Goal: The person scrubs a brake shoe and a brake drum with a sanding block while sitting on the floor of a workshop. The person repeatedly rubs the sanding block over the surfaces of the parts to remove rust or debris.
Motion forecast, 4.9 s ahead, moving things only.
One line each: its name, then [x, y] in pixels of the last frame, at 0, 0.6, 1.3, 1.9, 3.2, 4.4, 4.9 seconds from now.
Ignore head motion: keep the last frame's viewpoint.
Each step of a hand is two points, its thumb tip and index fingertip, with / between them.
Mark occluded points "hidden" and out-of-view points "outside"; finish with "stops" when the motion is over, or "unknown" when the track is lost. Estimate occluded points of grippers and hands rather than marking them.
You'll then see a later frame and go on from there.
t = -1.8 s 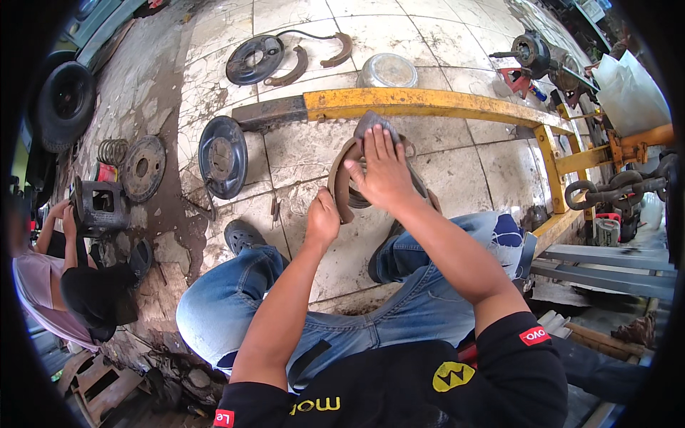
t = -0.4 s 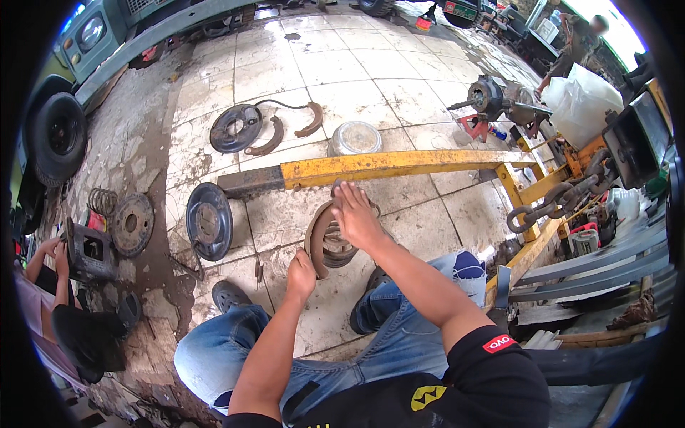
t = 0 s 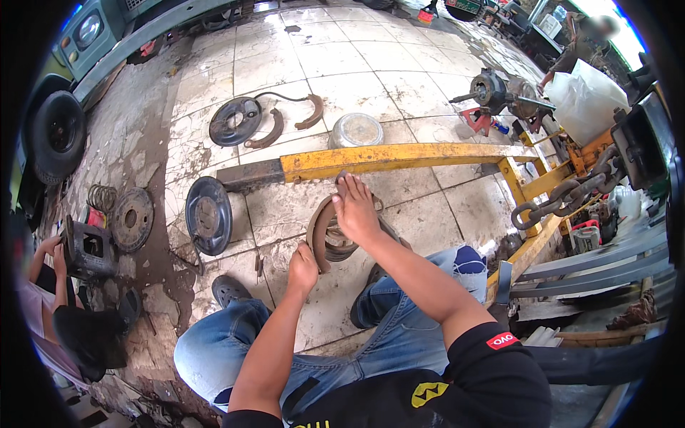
gray sanding block: [345, 179] [345, 181] [362, 175] [352, 179] [347, 184] [360, 182] [346, 184]
right hand: [332, 200]/[339, 179] [334, 197]/[343, 178] [352, 188]/[361, 174] [346, 194]/[356, 175] [341, 200]/[350, 181] [352, 190]/[360, 177] [342, 193]/[348, 178]

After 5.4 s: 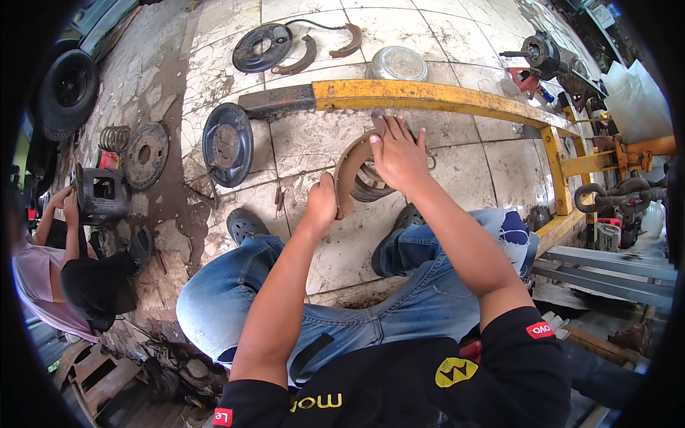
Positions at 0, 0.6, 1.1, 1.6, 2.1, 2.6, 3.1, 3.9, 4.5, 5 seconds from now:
gray sanding block: [382, 121] [381, 119] [395, 113] [399, 111] [377, 118] [384, 115] [369, 117] [358, 122] [392, 120] [404, 119]
right hand: [381, 129]/[388, 110] [378, 136]/[383, 115] [386, 123]/[395, 111] [391, 122]/[396, 107] [376, 134]/[379, 114] [377, 125]/[383, 107] [368, 132]/[372, 112] [356, 141]/[359, 118] [375, 157]/[396, 121] [375, 149]/[407, 120]

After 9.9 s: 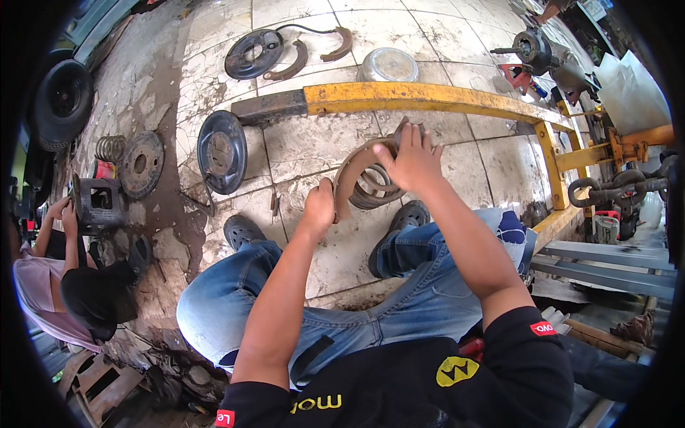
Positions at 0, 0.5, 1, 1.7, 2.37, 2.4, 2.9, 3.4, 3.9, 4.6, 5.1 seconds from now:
gray sanding block: [402, 129] [407, 128] [406, 132] [404, 137] [411, 133] [413, 132] [413, 135] [412, 139] [416, 138] [416, 140] [415, 134]
right hand: [378, 147]/[411, 124] [397, 165]/[414, 127] unknown

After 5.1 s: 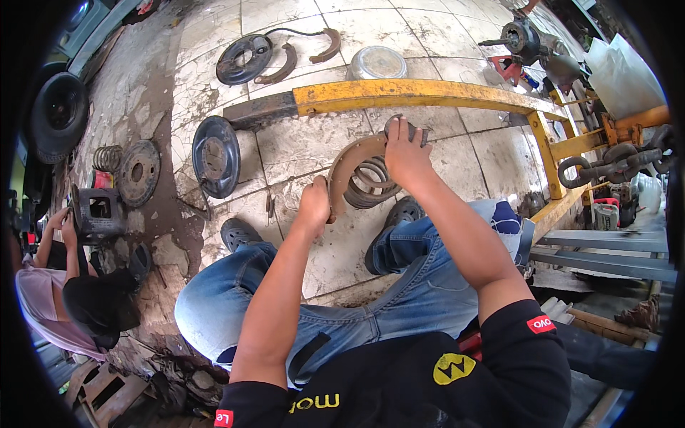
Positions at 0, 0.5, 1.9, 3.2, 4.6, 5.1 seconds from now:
rusty curved brake shoe: [358, 152] [355, 152] [354, 160] [348, 159] stops
gray sanding block: [404, 129] [397, 129] [383, 139] [384, 133] [380, 133] [371, 143]
right hand: [386, 151]/[398, 122] [383, 155]/[392, 126] [375, 163]/[375, 134] [352, 157]/[376, 125] [354, 152]/[384, 122] [344, 173]/[371, 137]

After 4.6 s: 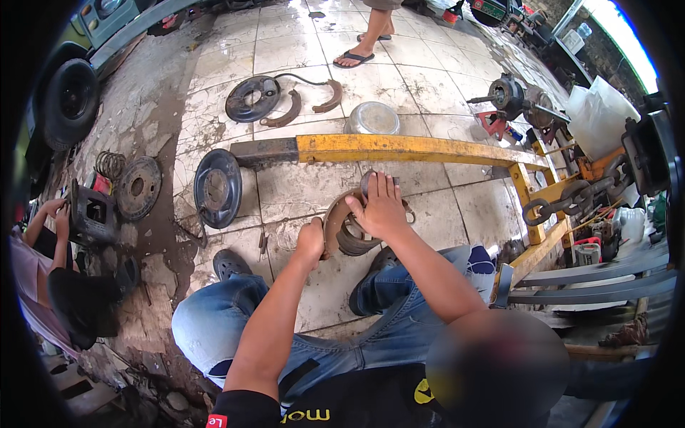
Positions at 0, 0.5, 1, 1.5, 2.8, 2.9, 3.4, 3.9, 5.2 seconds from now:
rusty curved brake shoe: [342, 207] [342, 211] [339, 209] [339, 211] [371, 201] [367, 204] [351, 206] stops
gray sanding block: [372, 184] [364, 193] [352, 192] [342, 185] [332, 191] [329, 201] [380, 187] [384, 188] [395, 193]
right hand: [348, 200]/[376, 174] [338, 218]/[363, 187] [332, 213]/[350, 183] [336, 197]/[341, 179] [326, 204]/[331, 186] [321, 214]/[324, 194] [375, 197]/[386, 178] [371, 211]/[382, 183] [383, 205]/[390, 192]

